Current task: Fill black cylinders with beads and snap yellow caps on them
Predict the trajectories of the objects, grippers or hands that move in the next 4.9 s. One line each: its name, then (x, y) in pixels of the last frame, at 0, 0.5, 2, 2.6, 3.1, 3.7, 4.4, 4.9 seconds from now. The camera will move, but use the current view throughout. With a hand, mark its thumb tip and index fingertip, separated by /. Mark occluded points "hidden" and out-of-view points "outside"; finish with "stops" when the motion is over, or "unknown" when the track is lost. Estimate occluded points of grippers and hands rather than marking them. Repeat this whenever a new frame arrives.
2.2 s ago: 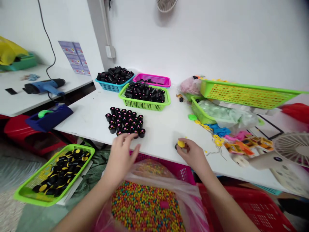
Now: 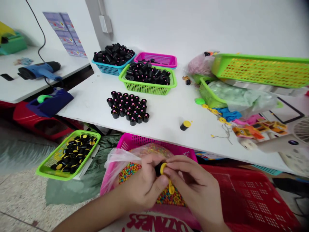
black cylinder: (159, 169) (164, 184) (172, 127) stops
yellow flip cap: (166, 174) (161, 173) (174, 124) stops
black cylinder: hidden hidden (134, 120) (141, 133) (155, 173) (168, 193) (166, 162) (163, 127)
yellow flip cap: hidden hidden (238, 114) (182, 152) (163, 175) (168, 183) (172, 165) (164, 124)
left hand: (164, 176)/(164, 161) (162, 159)/(168, 171) (141, 127)/(135, 119) (143, 138)/(142, 128) (161, 182)/(164, 168) (166, 164)/(175, 171) (164, 165)/(174, 155) (160, 132)/(161, 117)
right hand: (167, 170)/(167, 167) (171, 184)/(166, 169) (239, 117)/(238, 116) (185, 149)/(181, 143) (163, 170)/(163, 167) (172, 194)/(169, 175) (175, 170)/(168, 154) (214, 108)/(215, 106)

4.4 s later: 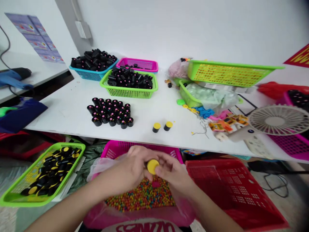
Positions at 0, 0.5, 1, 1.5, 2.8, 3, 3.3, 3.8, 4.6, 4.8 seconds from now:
black cylinder: (148, 166) (147, 130) stops
yellow flip cap: (153, 167) (147, 127) stops
black cylinder: hidden hidden (123, 123) (125, 125) (147, 186) (149, 187) (149, 186) (150, 174) (142, 133) (142, 133)
yellow flip cap: hidden hidden (203, 106) (155, 137) (149, 175) (149, 175) (150, 175) (155, 174) (143, 129) (143, 129)
left hand: (148, 169)/(156, 157) (145, 135)/(144, 120) (125, 126)/(123, 123) (126, 130)/(122, 124) (140, 161)/(150, 161) (143, 163)/(155, 176) (141, 162)/(157, 168) (151, 179)/(161, 170) (133, 134)/(135, 121) (125, 125)/(129, 114)
right hand: (156, 171)/(151, 157) (192, 108)/(193, 106) (205, 107)/(205, 107) (159, 137)/(158, 134) (146, 194)/(146, 168) (152, 193)/(147, 172) (151, 197)/(150, 170) (154, 178)/(147, 178) (180, 109)/(183, 107) (179, 109)/(181, 107)

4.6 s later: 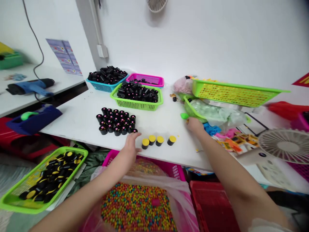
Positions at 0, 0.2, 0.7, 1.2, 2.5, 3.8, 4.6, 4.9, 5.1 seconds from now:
black cylinder: hidden hidden (137, 150) (132, 186) (102, 187) (125, 203) outside outside outside
yellow flip cap: hidden (186, 122) (162, 136) (137, 183) (104, 179) (128, 200) (148, 222) (149, 212) (151, 217)
left hand: (136, 146)/(139, 133) (129, 136)/(133, 126) (138, 156)/(142, 147) (132, 197)/(139, 167) (96, 177)/(104, 165) (122, 193)/(130, 179) (140, 209)/(148, 208) (143, 197)/(152, 217) (147, 207)/(155, 223)
right hand: (184, 123)/(187, 121) (183, 123)/(185, 121) (165, 143)/(164, 136) (155, 192)/(134, 186) (123, 184)/(119, 186) unknown

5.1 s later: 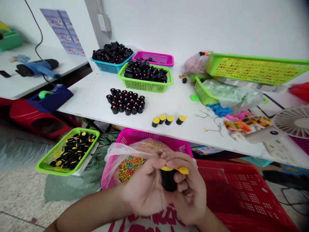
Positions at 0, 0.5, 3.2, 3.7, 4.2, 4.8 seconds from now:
yellow flip cap: (170, 169) (173, 191) hidden hidden hidden hidden
left hand: (167, 161)/(174, 172) (169, 199)/(179, 181) (178, 93)/(179, 86) (180, 96)/(184, 90) (179, 95)/(183, 90) (178, 95)/(181, 90)
right hand: (169, 184)/(168, 168) (187, 202)/(172, 154) unknown

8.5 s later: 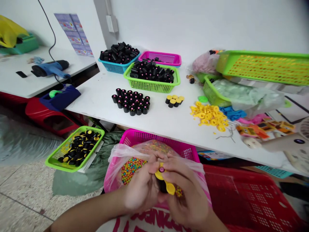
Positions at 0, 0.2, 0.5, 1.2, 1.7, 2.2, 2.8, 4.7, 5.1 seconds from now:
black cylinder: (162, 184) (169, 182) (171, 174) (169, 116) stops
yellow flip cap: (163, 174) (173, 187) (175, 175) (171, 113) stops
black cylinder: hidden hidden hidden hidden (122, 110) (146, 154) (157, 166) (163, 176) (166, 175)
yellow flip cap: hidden hidden hidden hidden (200, 119) (150, 155) (158, 164) (164, 171) (167, 168)
left hand: (160, 164)/(162, 161) (168, 187)/(172, 170) (173, 174)/(181, 179) (165, 119)/(163, 106) (127, 112)/(125, 108) (148, 166)/(144, 141) (150, 158)/(153, 152) (159, 155)/(161, 150) (160, 152)/(161, 151)
right hand: (173, 187)/(164, 177) (180, 192)/(179, 177) (175, 173)/(167, 160) (205, 121)/(203, 122) (206, 119)/(208, 121) (164, 169)/(157, 177) (164, 175)/(159, 164) (171, 177)/(163, 167) (170, 175)/(169, 162)

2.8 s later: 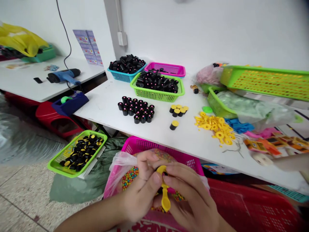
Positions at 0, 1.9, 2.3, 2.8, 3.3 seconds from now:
black cylinder: (161, 182) (167, 192) (171, 191) (171, 194) (169, 167)
yellow flip cap: (163, 179) (168, 187) (171, 184) (171, 182) (172, 168)
left hand: (155, 173)/(157, 165) (163, 169)/(165, 163) (165, 166)/(165, 163) (160, 168)/(166, 164) (174, 172)/(183, 172)
right hand: (169, 191)/(164, 180) (175, 194)/(168, 182) (175, 191)/(174, 178) (172, 195)/(172, 180) (171, 168)/(164, 160)

